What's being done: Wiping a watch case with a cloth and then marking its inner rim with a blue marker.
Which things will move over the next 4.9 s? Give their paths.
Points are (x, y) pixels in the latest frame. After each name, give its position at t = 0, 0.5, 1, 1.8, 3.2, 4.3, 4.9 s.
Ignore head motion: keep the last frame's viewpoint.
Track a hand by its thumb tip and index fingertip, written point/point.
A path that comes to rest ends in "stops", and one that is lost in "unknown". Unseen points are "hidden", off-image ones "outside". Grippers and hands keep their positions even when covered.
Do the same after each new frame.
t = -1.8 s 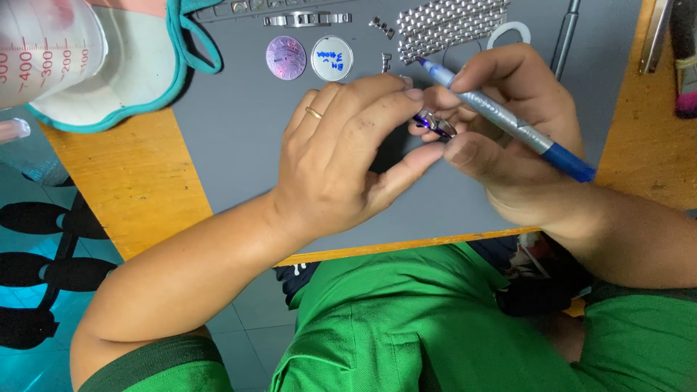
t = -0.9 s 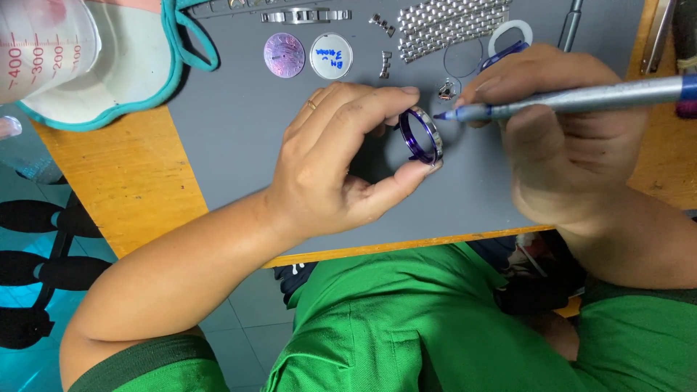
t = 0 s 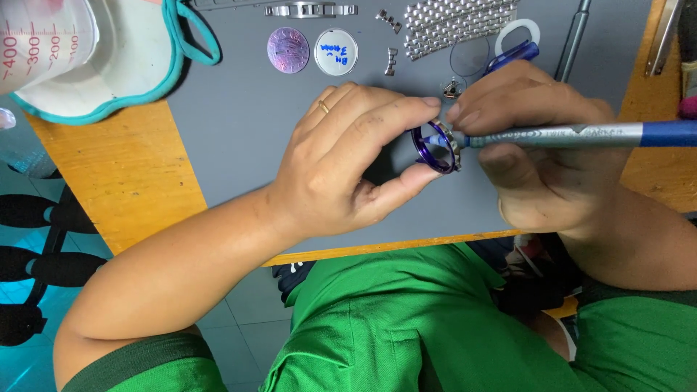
blue-inked metal watch case: (437, 147) (442, 154) (446, 161) (455, 173) (428, 131) (415, 132) (419, 134)
blue and silver marker: (568, 136) (582, 132) (577, 125) (584, 114) (522, 132) (523, 188) (513, 189)
left hand: (439, 161)/(428, 109) (434, 164)/(438, 116) (429, 168)/(449, 121) (428, 165)/(455, 136) (438, 159)/(420, 96) (429, 167)/(412, 105) (429, 169)/(418, 101)
right hand: (490, 149)/(473, 125) (511, 152)/(487, 131) (515, 147)/(488, 132) (546, 131)/(507, 130) (468, 141)/(492, 105) (458, 163)/(465, 139) (454, 162)/(459, 142)

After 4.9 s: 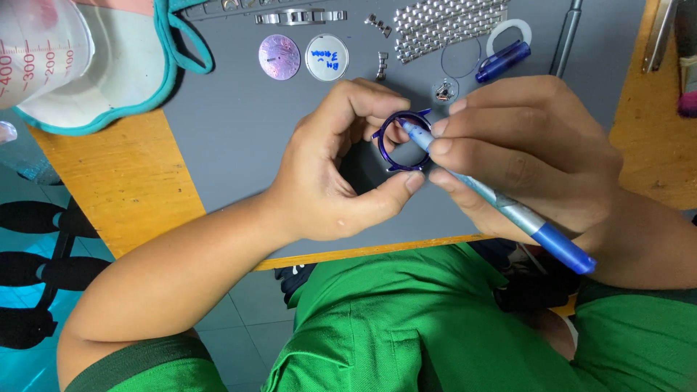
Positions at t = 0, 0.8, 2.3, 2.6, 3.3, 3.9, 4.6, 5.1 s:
blue-inked metal watch case: (404, 142) (411, 148) (420, 149) (418, 137) (418, 133) (418, 136) (420, 146) (419, 168)
blue and silver marker: (495, 196) (514, 196) (540, 185) (525, 179) (531, 165) (537, 153) (561, 127) (563, 129)
left hand: (415, 176)/(401, 109) (418, 184)/(412, 117) (422, 175)/(414, 117) (412, 159)/(406, 105) (410, 154)/(409, 102) (413, 153)/(413, 108) (423, 168)/(413, 117) (430, 188)/(406, 150)
right hand: (439, 169)/(441, 151) (444, 176)/(446, 150) (452, 182)/(450, 155) (448, 171)/(444, 145) (447, 168)/(443, 140) (448, 168)/(446, 136) (464, 159)/(464, 134) (463, 168)/(465, 151)

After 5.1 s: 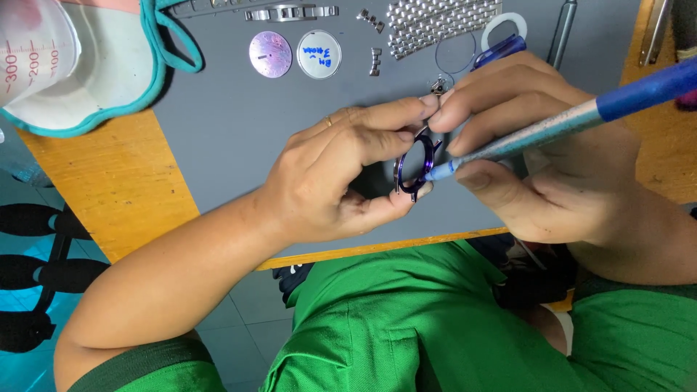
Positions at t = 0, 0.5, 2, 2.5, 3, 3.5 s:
blue-inked metal watch case: (415, 166) (413, 170) (412, 153) (409, 149) (406, 142) (410, 143)
blue and silver marker: (561, 123) (559, 134) (555, 181) (541, 188) (516, 196) (526, 194)
left hand: (427, 185)/(401, 147) (422, 196)/(399, 159) (420, 184)/(406, 122) (422, 187)/(397, 120) (418, 185)/(396, 119) (414, 189)/(405, 120)

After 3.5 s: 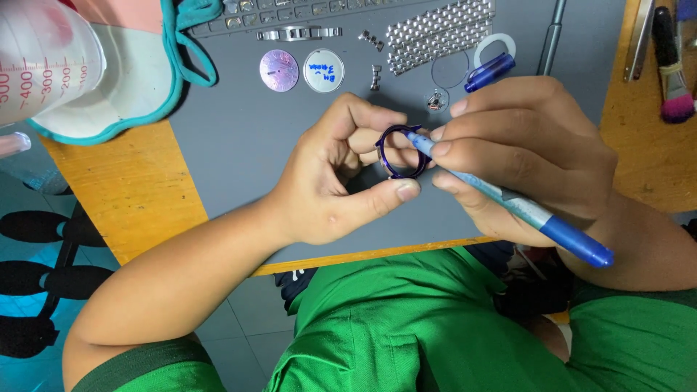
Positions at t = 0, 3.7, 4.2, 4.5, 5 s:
blue-inked metal watch case: (403, 151) (397, 172) (409, 161) (409, 153) (408, 150)
blue and silver marker: (505, 197) outside (564, 181) (532, 187) (510, 192)
left hand: (406, 194)/(398, 130) (408, 213)/(393, 153) (420, 195)/(405, 134) (423, 191)/(402, 126) (420, 188)/(402, 127)
right hand: (439, 173)/(441, 153) outside (497, 184)/(487, 147) (466, 185)/(458, 152) (452, 187)/(446, 156)

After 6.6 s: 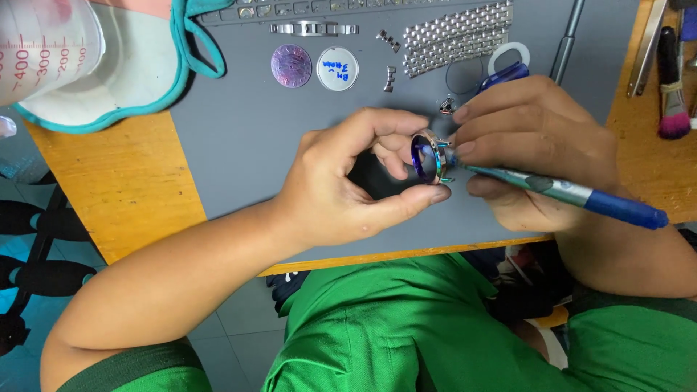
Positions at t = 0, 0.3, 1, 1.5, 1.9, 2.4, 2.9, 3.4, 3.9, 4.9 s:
blue-inked metal watch case: (429, 158) (430, 163) (432, 167) (431, 162) (429, 164) (435, 171) (435, 174) (439, 180) (448, 197) (442, 182)
blue and silver marker: (553, 188) (557, 189) (560, 193) (547, 199) (549, 191) (556, 195) (558, 187) (567, 174) (572, 158) (577, 162)
left hand: (438, 199)/(417, 125) (437, 197)/(420, 131) (431, 187)/(432, 136) (441, 202)/(434, 129) (434, 190)/(438, 131) (433, 186)/(448, 149) (425, 180)/(448, 155) (428, 179)/(449, 156) (427, 182)/(456, 168) (424, 179)/(452, 150)
right hand: (466, 188)/(462, 152) (468, 188)/(464, 153) (466, 192)/(463, 156) (463, 192)/(461, 154) (465, 188)/(461, 153) (468, 193)/(460, 159) (465, 188)/(461, 155) (473, 186)/(460, 155) (486, 183)/(467, 153) (483, 184)/(468, 169)

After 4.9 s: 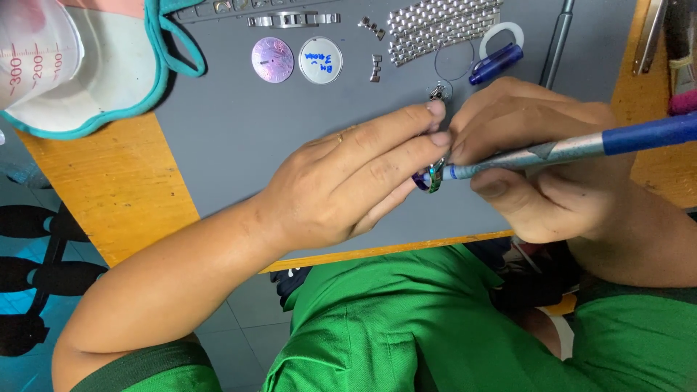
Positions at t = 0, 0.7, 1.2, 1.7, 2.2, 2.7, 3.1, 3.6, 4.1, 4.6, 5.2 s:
blue-inked metal watch case: (430, 174) (424, 161) (420, 156) (420, 163) (422, 162) (413, 151) (413, 157) (415, 160) (415, 160) (422, 170) (431, 173)
blue and silver marker: (572, 148) (555, 134) (557, 144) (554, 158) (553, 159) (543, 156) (549, 153) (548, 161) (552, 161) (558, 154) (557, 137)
left hand: (412, 172)/(439, 141) (419, 192)/(438, 129) (416, 177)/(424, 115) (401, 167)/(432, 124) (396, 152)/(433, 128) (398, 154)/(430, 114) (403, 192)/(432, 119) (422, 187)/(432, 129) (419, 182)/(427, 122) (407, 175)/(438, 142) (408, 175)/(437, 144)
right hand: (472, 176)/(457, 159) (463, 163)/(455, 143) (460, 165)/(451, 135) (455, 174)/(449, 144) (455, 169)/(446, 139) (449, 166)/(445, 131) (455, 164)/(449, 131) (450, 171)/(448, 135) (455, 174)/(447, 144) (460, 171)/(452, 145) (467, 171)/(455, 148)

